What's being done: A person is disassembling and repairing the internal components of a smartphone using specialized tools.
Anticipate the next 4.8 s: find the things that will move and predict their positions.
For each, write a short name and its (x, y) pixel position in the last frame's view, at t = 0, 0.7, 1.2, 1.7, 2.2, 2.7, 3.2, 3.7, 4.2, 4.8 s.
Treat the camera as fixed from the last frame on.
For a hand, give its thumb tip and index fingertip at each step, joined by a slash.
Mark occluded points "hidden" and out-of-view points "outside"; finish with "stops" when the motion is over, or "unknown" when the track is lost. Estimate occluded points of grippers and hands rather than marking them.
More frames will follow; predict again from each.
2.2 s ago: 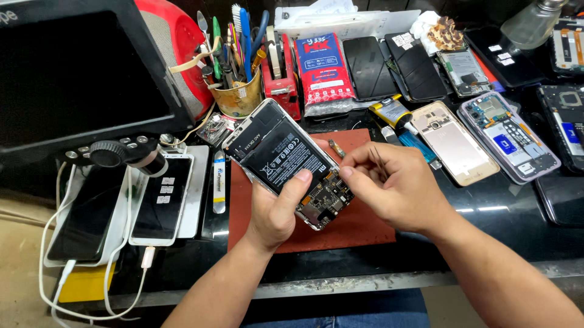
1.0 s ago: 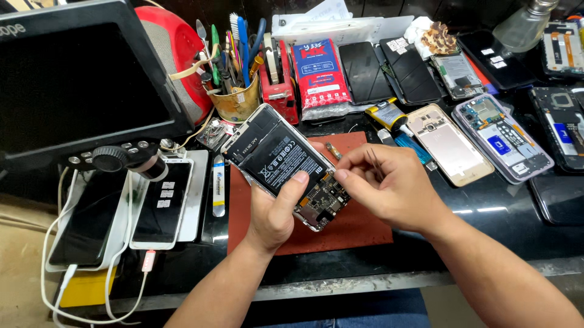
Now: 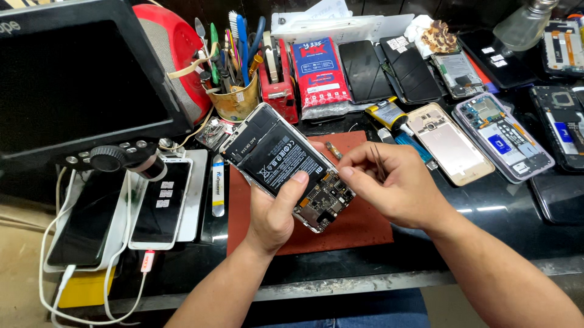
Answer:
opened smartphone with exposed battery: (287, 168) (288, 169) (288, 171) (288, 167) (283, 157) (306, 144) (350, 230) (303, 177) (310, 183) (313, 186)
long metal tweezers: (379, 165) (379, 165) (375, 168) (364, 181) (378, 176) (397, 162) hidden hidden hidden hidden
left hand: (307, 174)/(304, 139) (307, 175)/(304, 142) (305, 176)/(308, 143) (307, 170)/(304, 140) (282, 158)/(276, 125) (282, 157)/(303, 139) (352, 228)/(378, 210) (269, 162)/(328, 147) (278, 163)/(329, 147) (280, 164)/(329, 152)
right hand: (345, 173)/(338, 173) (344, 172)/(337, 174) (339, 178)/(337, 180) (336, 176)/(332, 172) (342, 164)/(337, 171) (365, 133)/(361, 139) (357, 170)/(358, 169) (346, 156)/(342, 143) (340, 156)/(333, 143) (341, 158)/(334, 149)

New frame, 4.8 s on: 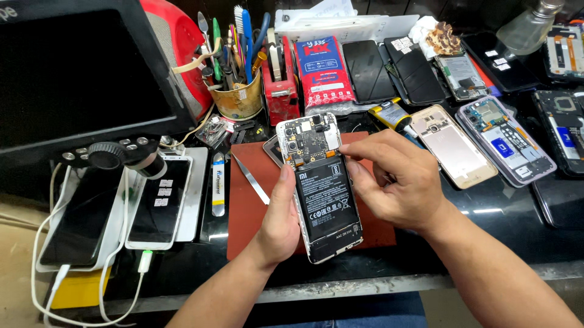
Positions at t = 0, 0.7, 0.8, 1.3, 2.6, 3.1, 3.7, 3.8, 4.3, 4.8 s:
opened smartphone with exposed battery: (319, 187) (311, 182) (311, 182) (317, 167) (312, 177) (318, 185) (316, 187) (316, 187) (317, 188) (326, 190)
left hand: (286, 164)/(336, 152) (281, 155)/(332, 146) (281, 158)/(332, 150) (283, 153)/(252, 100) (300, 168)/(284, 143) (309, 174)/(295, 153) (311, 176)/(296, 158) (311, 177)/(295, 157) (313, 179)/(297, 158) (316, 175)/(302, 155)
right hand: (350, 159)/(343, 149) (351, 159)/(349, 143) (349, 158)/(351, 143) (348, 184)/(345, 183) (336, 197)/(337, 193) (333, 181)/(327, 175) (333, 180)/(321, 176) (333, 182)/(321, 177) (332, 183)/(321, 179) (336, 177)/(324, 178)

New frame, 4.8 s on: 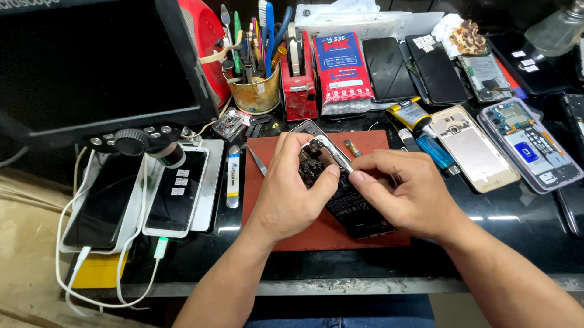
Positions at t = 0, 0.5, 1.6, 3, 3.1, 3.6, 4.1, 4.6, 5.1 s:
opened smartphone with exposed battery: (345, 187) (344, 188) (340, 184) (293, 168) (283, 164) (301, 170) (327, 182) (341, 184) (340, 183)
long metal tweezers: hidden hidden hidden (399, 162) (429, 229) (426, 229) (498, 121) (443, 168) (425, 178)
small precision screwdriver: (353, 149) (353, 149) (353, 149) (353, 149) (353, 149) (360, 150) (384, 133) stops
left hand: (336, 171)/(322, 151) (330, 169)/(319, 152) (325, 171)/(306, 148) (275, 142)/(258, 130) (263, 137)/(244, 120) (283, 148)/(269, 137) (306, 157)/(294, 147) (327, 167)/(308, 149) (329, 167)/(308, 149)
right hand: (356, 174)/(343, 175) (370, 163)/(362, 132) (351, 181)/(344, 176) (392, 148)/(387, 146) (365, 183)/(352, 184) (377, 185)/(351, 168) (436, 115)/(406, 117) (384, 164)/(385, 159) (367, 179)/(376, 170)

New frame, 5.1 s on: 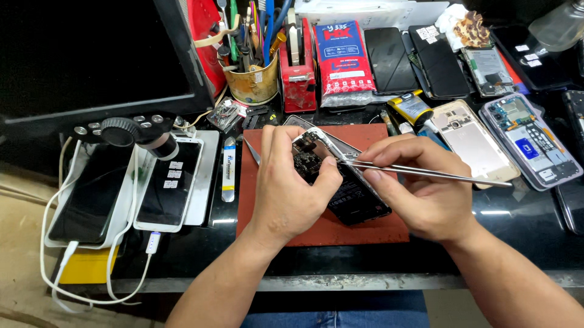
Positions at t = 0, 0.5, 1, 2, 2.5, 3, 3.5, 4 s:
long metal tweezers: (429, 173) (427, 164) (425, 170) (424, 181) (423, 182) (430, 178) (424, 173) (412, 189)
right hand: (369, 174)/(378, 165) (372, 168)/(381, 164) (371, 169)/(375, 167) (368, 174)/(371, 173) (364, 175)/(370, 174) (373, 175)/(376, 172) (367, 172)/(372, 171) (359, 172)/(365, 171)

